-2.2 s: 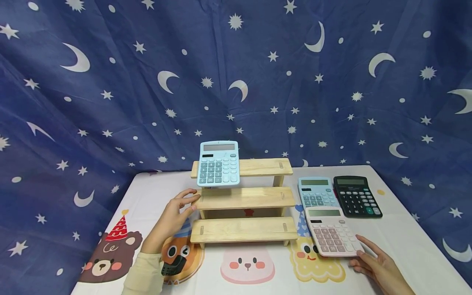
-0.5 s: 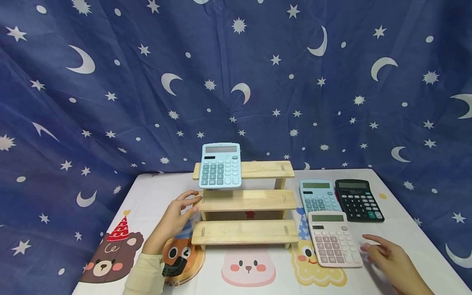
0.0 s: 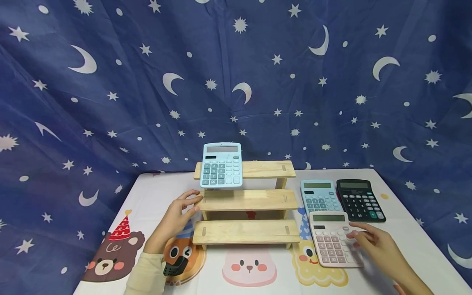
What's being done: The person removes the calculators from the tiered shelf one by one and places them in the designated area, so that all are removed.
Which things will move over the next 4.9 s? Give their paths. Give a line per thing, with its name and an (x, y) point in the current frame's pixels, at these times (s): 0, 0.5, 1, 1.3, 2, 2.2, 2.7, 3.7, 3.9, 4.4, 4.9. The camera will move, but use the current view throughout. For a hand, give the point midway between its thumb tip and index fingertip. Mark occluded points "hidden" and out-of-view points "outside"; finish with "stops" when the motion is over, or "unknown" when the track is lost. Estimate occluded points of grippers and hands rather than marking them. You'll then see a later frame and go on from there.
right hand: (350, 227) (327, 214) (312, 207) (300, 203) (282, 197) (276, 197) (262, 192) (243, 178) (241, 177) (238, 175) (238, 174)

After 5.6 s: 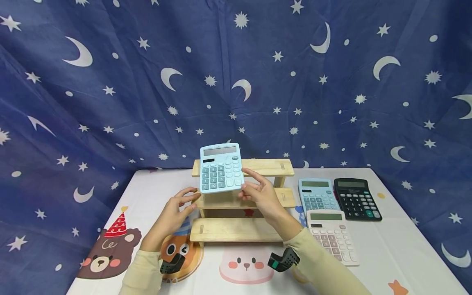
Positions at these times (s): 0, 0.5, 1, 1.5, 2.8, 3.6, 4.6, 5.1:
light blue calculator: (222, 168) (226, 171) (231, 178) (237, 184) (252, 198) (269, 206) (291, 211) (300, 212)
right hand: (241, 177) (248, 182) (255, 188) (262, 194) (279, 208) (295, 216) (317, 225) (326, 226)

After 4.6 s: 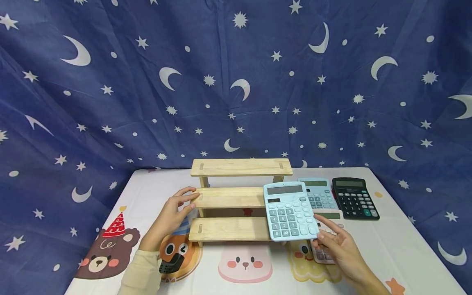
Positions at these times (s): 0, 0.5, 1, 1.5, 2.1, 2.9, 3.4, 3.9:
light blue calculator: (290, 211) (299, 211) (309, 213) (321, 215) (340, 220) (366, 225) (379, 229) hidden
right hand: (315, 224) (325, 225) (335, 226) (347, 228) (364, 234) (393, 239) (408, 244) unknown

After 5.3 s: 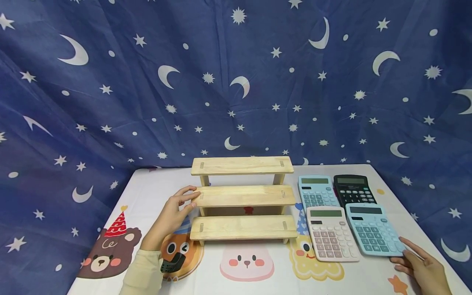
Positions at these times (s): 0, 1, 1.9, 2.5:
right hand: (406, 246) (408, 244) (395, 225) (371, 211)

